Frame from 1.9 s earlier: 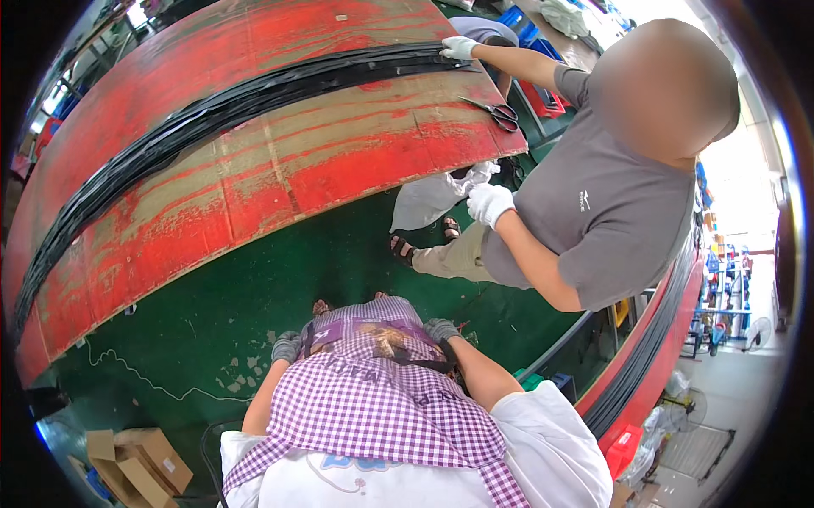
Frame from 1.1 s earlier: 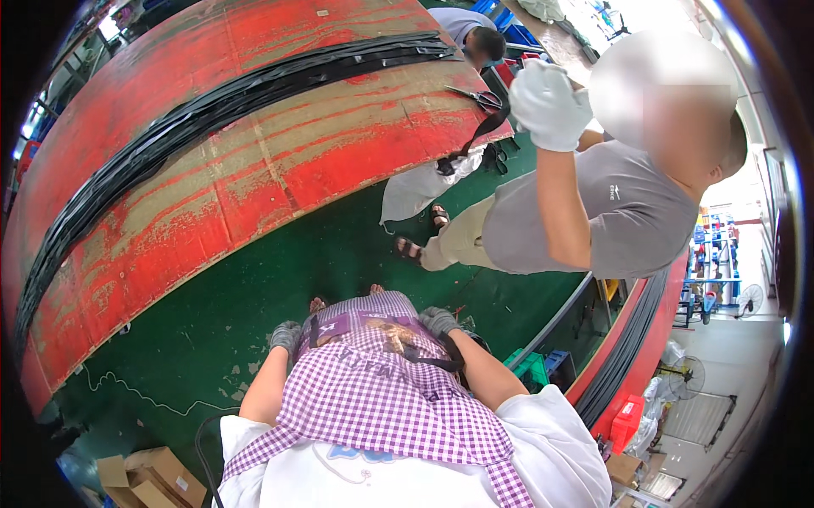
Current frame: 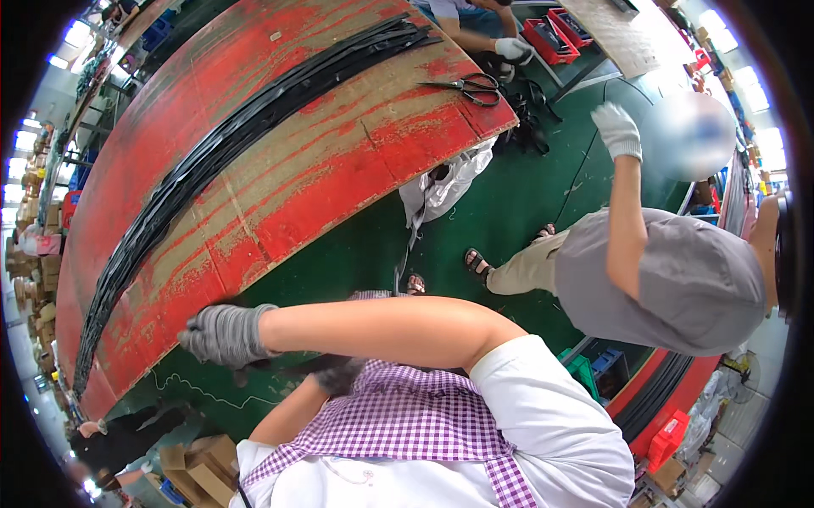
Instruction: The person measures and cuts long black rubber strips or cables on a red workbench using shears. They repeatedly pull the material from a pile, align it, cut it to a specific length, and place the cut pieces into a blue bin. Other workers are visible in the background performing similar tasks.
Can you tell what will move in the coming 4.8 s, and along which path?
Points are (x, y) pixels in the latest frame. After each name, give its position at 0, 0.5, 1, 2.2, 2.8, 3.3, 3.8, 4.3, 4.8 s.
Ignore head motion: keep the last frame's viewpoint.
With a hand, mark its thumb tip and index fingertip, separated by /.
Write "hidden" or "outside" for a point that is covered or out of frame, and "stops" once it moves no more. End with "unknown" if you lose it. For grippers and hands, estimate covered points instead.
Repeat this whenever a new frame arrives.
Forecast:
long black rubber strip: (261, 364) (260, 342) (203, 326) (328, 299) (217, 268) (268, 278) (249, 367) (315, 416) (240, 281)
left hand: (352, 332)/(364, 329) (122, 444)/(118, 439) (145, 453)/(127, 444) outside/(174, 504) (150, 453)/(144, 448) (211, 265)/(202, 235) (236, 374)/(219, 339) outside (249, 427)/(245, 400)
right hand: (197, 370)/(194, 347) (415, 229)/(417, 219) (391, 235)/(385, 238) (339, 441)/(293, 459) (344, 224)/(342, 218) (304, 222)/(293, 199) (289, 280)/(251, 270) (463, 195)/(465, 195) (297, 296)/(262, 277)

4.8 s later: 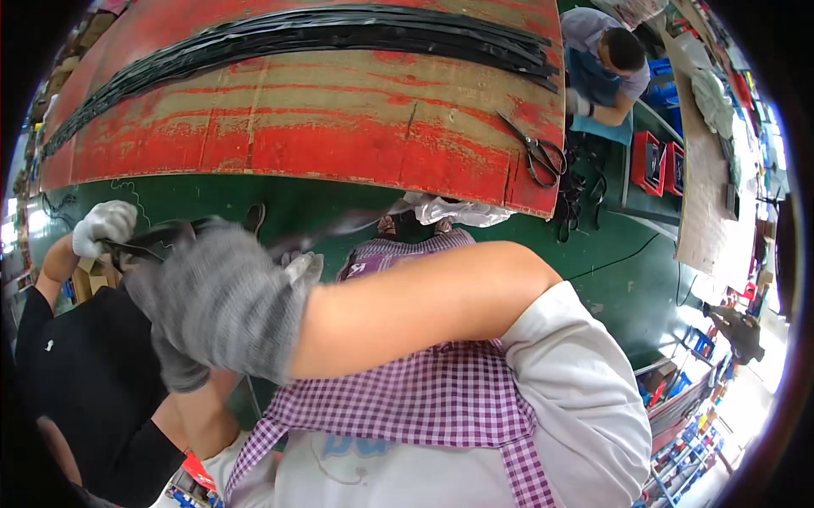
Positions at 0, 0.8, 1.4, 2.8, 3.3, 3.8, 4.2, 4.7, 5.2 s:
long black rubber strip: (165, 239) (212, 225) (276, 139) (371, 200) (246, 215) (340, 155) (268, 165) (380, 253) (339, 159)
left hand: (131, 339)/(137, 318) (343, 230)/(349, 209) (195, 128)/(195, 103) (198, 163)/(203, 170) unknown
right hand: (195, 295)/(179, 256) (621, 215)/(619, 200) (532, 229)/(526, 207) (501, 230)/(488, 228) (427, 224)/(426, 228) (519, 243)/(511, 231) (444, 239)/(437, 228) (608, 232)/(605, 225) (606, 285)/(605, 261)

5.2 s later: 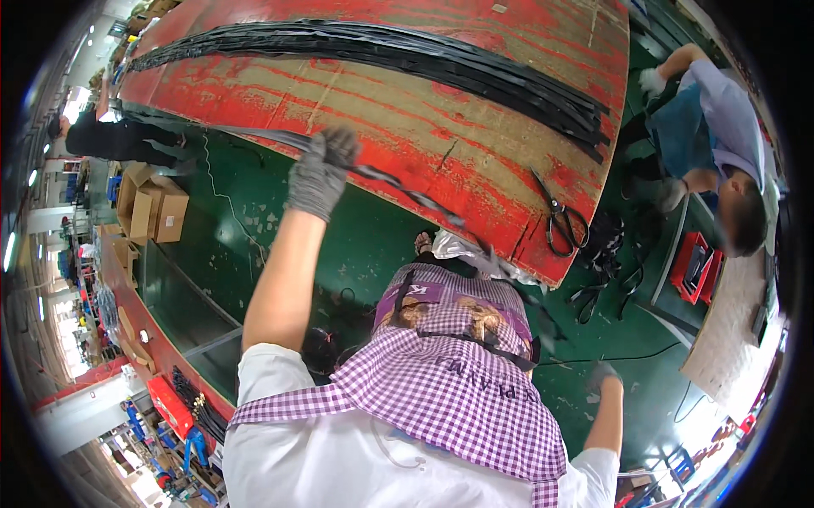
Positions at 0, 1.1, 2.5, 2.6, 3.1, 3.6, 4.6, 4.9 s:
long black rubber strip: (362, 170) (316, 105) (325, 90) (339, 108) (391, 145) (366, 151) (417, 168) (422, 167)
left hand: (317, 134)/(332, 129) (367, 125)/(379, 122) (366, 86)/(385, 85) (403, 112)/(417, 113) (508, 197)/(516, 196) (463, 180)/(472, 181) (515, 220)/(513, 208) (522, 235)/(520, 228)
right hand: (595, 373)/(604, 349) (648, 337)/(651, 326) (620, 324)/(616, 330) (623, 321)/(619, 327) (592, 301)/(604, 278) (566, 266)/(565, 268) (560, 255)/(567, 259) (557, 255)/(565, 260)

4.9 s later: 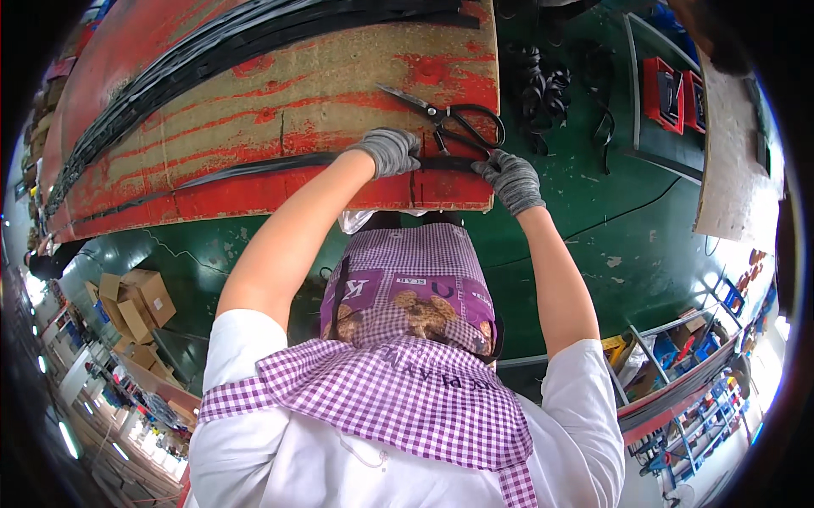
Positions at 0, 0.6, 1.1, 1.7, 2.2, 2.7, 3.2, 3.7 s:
black-handled shears: (448, 119) (443, 119) (555, 153) (418, 240) (427, 226) (430, 222) (428, 223) (463, 115)
long black rubber strip: (267, 165) (270, 172) (259, 172) (364, 158) (371, 164) stops
long black rubber strip: hidden hidden hidden hidden hidden hidden (478, 175) (472, 231)
left hand: (418, 168)/(413, 158) (439, 170)/(435, 159) (439, 167)/(446, 159) (455, 166)/(462, 156) (465, 173)/(472, 162) (465, 173)/(473, 163) (464, 172)/(473, 163) (447, 245)/(449, 238)
right hand: (476, 169)/(493, 167) (475, 147)/(474, 107) (537, 198)/(549, 169) (402, 252)/(421, 240) (409, 226)/(425, 219) (413, 223)/(433, 219) (416, 236)/(433, 231) (467, 136)/(472, 100)

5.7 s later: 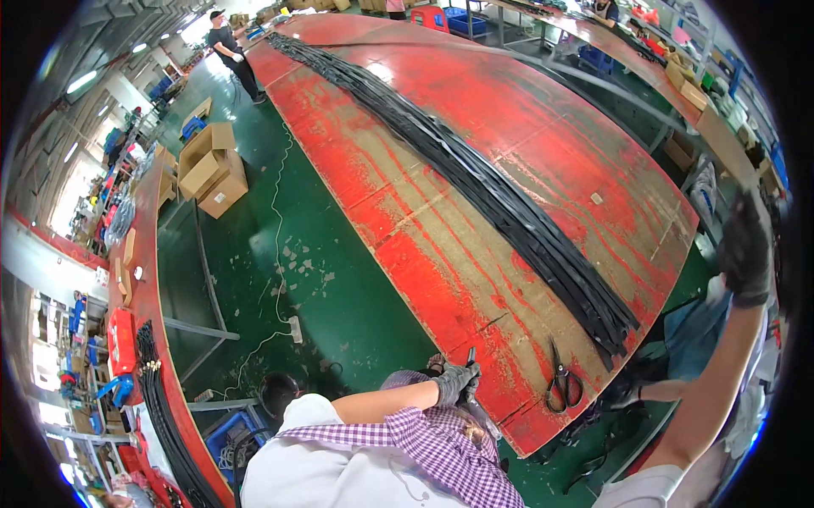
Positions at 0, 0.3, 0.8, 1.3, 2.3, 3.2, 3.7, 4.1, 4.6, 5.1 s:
long black rubber strip: (509, 53) (543, 179) (522, 211) hidden hidden hidden hidden hidden hidden hidden
long black rubber strip: (472, 375) (475, 376) (467, 388) (464, 394) (431, 409) (286, 399) (267, 346) (251, 334) (244, 371) (391, 377)
left hand: (479, 365)/(478, 376) (484, 372)/(481, 383) (473, 392)/(470, 391) (470, 406)/(468, 410) (423, 370)/(417, 361) (237, 386)/(246, 373) (264, 364)/(276, 350) (213, 330)/(218, 320) (121, 292)/(117, 285) (314, 357)/(334, 362)
right hand: (740, 206)/(730, 184) (664, 314)/(666, 308) (613, 341)/(615, 341) (632, 330)/(634, 328) (440, 444)/(444, 436) (340, 429)/(343, 415) (265, 378)/(268, 370) (339, 383)/(344, 372) (387, 412)/(388, 397) (333, 391)/(332, 370)

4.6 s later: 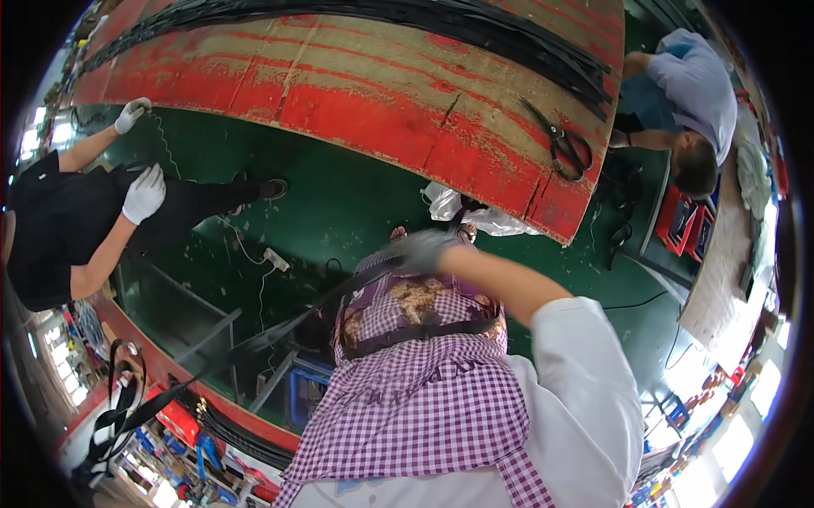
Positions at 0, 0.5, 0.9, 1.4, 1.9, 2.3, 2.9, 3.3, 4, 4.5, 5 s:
long black rubber strip: (242, 349) (374, 234) (325, 287) (302, 153) (233, 186) (332, 190) (400, 166) (404, 144) (206, 97) (339, 161) (645, 128)
left hand: (115, 393)/(108, 391) (277, 277)/(305, 264) (139, 329)/(144, 329) (179, 328)/(183, 325) (187, 164)/(207, 141) (276, 150)/(295, 144) (159, 98)/(166, 80) (119, 25)/(132, 5) (367, 143)/(388, 138) (144, 106)/(155, 87) outside
right hand: (400, 276)/(391, 260) (320, 300)/(300, 276) (518, 209)/(521, 207) (357, 127)/(352, 114) (315, 214)/(330, 195) (423, 249)/(427, 257) (565, 247)/(562, 248) (650, 267)/(631, 243) (430, 188)/(423, 180) (559, 262)/(556, 264) unknown

